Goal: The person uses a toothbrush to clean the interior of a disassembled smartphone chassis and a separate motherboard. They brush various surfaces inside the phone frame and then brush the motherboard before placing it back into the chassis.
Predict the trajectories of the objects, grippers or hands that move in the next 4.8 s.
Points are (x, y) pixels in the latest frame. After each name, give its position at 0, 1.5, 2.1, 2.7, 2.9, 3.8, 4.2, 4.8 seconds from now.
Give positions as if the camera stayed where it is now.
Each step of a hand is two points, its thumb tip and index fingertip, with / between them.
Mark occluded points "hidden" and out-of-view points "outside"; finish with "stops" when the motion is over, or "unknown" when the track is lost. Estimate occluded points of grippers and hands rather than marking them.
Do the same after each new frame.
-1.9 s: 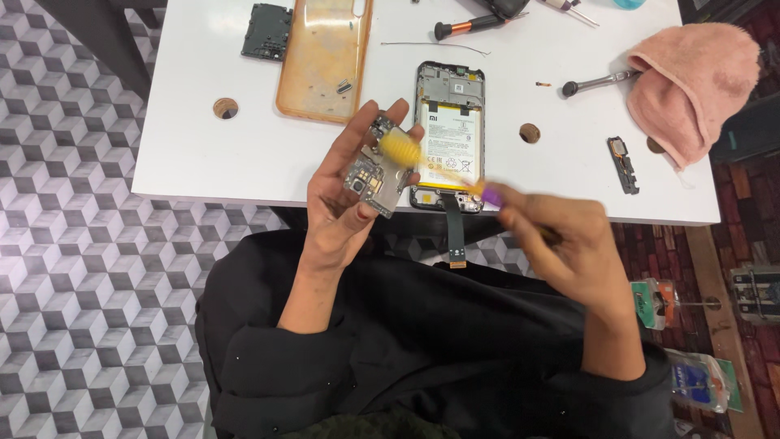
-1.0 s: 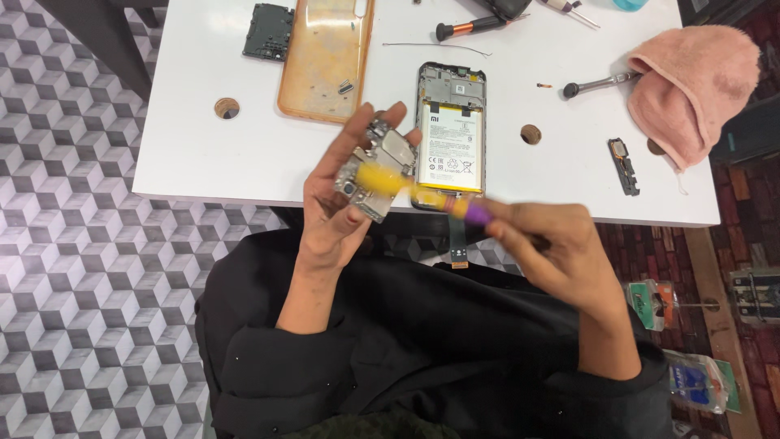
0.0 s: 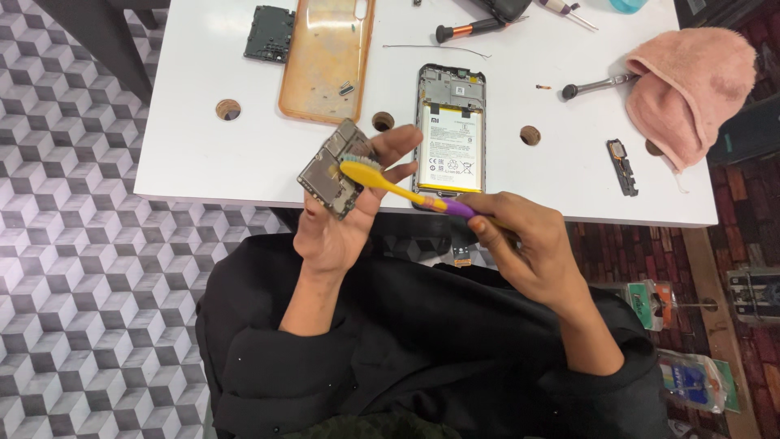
yellow and purple toothbrush: (433, 202) (433, 214) (455, 179) (463, 171) (520, 103) (508, 115) (517, 111) (536, 76)
phone motherboard: (340, 168) (324, 165) (318, 184) (342, 173) (338, 176) (318, 167) (333, 126) (361, 104)
left hand: (312, 207)/(374, 132) (324, 161)/(337, 120) (331, 167)/(353, 109) (308, 155)/(364, 102) (305, 152)/(358, 99) (304, 142)/(346, 95) (312, 133)/(359, 99) (324, 125)/(369, 100)
right hand: (474, 219)/(464, 200) (468, 235)/(457, 221) (489, 212)/(487, 194) (497, 199)/(497, 185) (539, 149)/(532, 141) (544, 152)/(528, 146) (533, 154)/(533, 134) (553, 126)/(543, 120)

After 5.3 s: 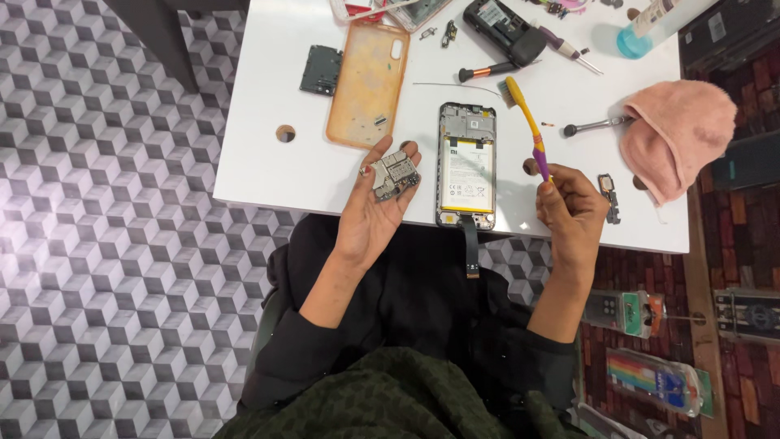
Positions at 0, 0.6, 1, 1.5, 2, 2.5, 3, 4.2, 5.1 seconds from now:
yellow and purple toothbrush: (536, 139) (538, 136) (535, 142) (538, 140) (525, 160) (529, 218) (538, 216) (595, 124) (545, 174)
phone motherboard: (394, 176) (395, 154) (415, 169) (394, 206) stops
left hand: (366, 165)/(391, 137) (402, 169)/(386, 127) (418, 177)/(411, 140) (359, 257)/(352, 254) (406, 226)/(410, 219) (418, 223)/(418, 219) (418, 223)/(416, 220) (338, 370)/(328, 363) (416, 370)/(447, 364)
right hand: (543, 181)/(540, 171) (544, 179)/(542, 169) (543, 181)/(539, 169) (543, 181)/(542, 170) (537, 194)/(539, 187) (539, 256)/(533, 244) (547, 250)/(543, 240) (594, 178)/(590, 166) (553, 214)/(549, 204)

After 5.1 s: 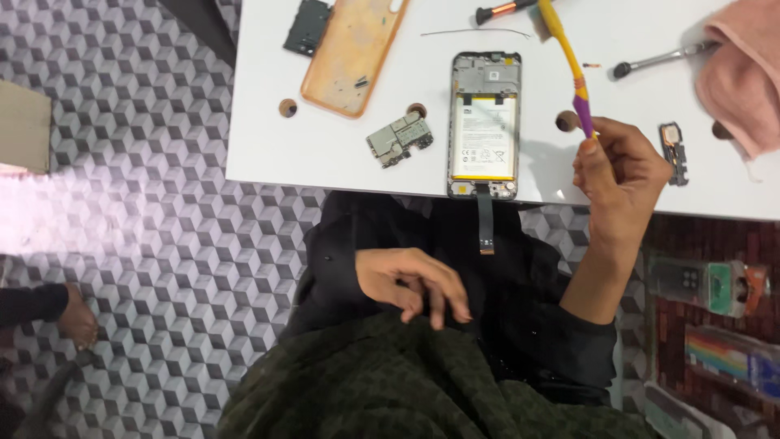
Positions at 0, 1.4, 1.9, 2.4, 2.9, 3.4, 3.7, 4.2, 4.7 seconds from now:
yellow and purple toothbrush: (579, 85) (563, 107) (519, 124) (548, 128) (527, 141) (518, 150) (496, 155) (499, 155) (503, 148)
left hand: (420, 313)/(456, 309) (455, 195)/(453, 188) (490, 186)/(492, 164) (489, 186)/(493, 167) (483, 191)/(484, 170) (485, 189)/(485, 169) (484, 189)/(482, 168) (485, 194)/(480, 179) (481, 193)/(474, 176)
right hand: (587, 137)/(586, 125) (573, 139)/(571, 130) (546, 151)/(553, 130) (559, 174)/(560, 153) (538, 181)/(540, 157) (533, 190)/(539, 163) (530, 186)/(528, 167) (518, 187)/(521, 163) (515, 187)/(518, 156)

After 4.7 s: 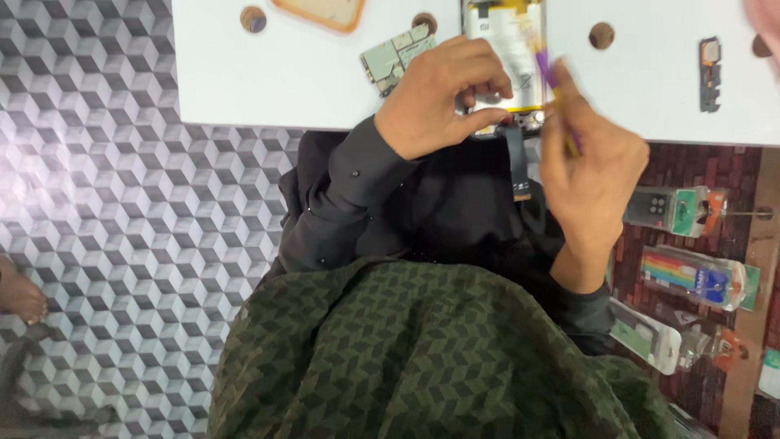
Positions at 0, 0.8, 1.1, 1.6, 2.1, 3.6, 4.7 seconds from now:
yellow and purple toothbrush: (540, 55) (610, 128) (565, 191) (674, 184) (470, 150) (454, 152) (455, 122)
phone motherboard: (396, 59) (396, 59) (396, 59) (399, 62) (402, 66) stops
left hand: (506, 118)/(500, 95) (504, 92)/(515, 75) (506, 88)/(519, 76) (452, 81)/(458, 60) (386, 114)/(367, 69) (392, 118)/(352, 62) (394, 117)/(349, 60)
right hand: (550, 108)/(559, 66) (616, 182)/(635, 147) (586, 228)/(607, 204) (640, 238)/(660, 211) (490, 199)/(491, 175) (487, 200)/(480, 162) (475, 186)/(466, 149)

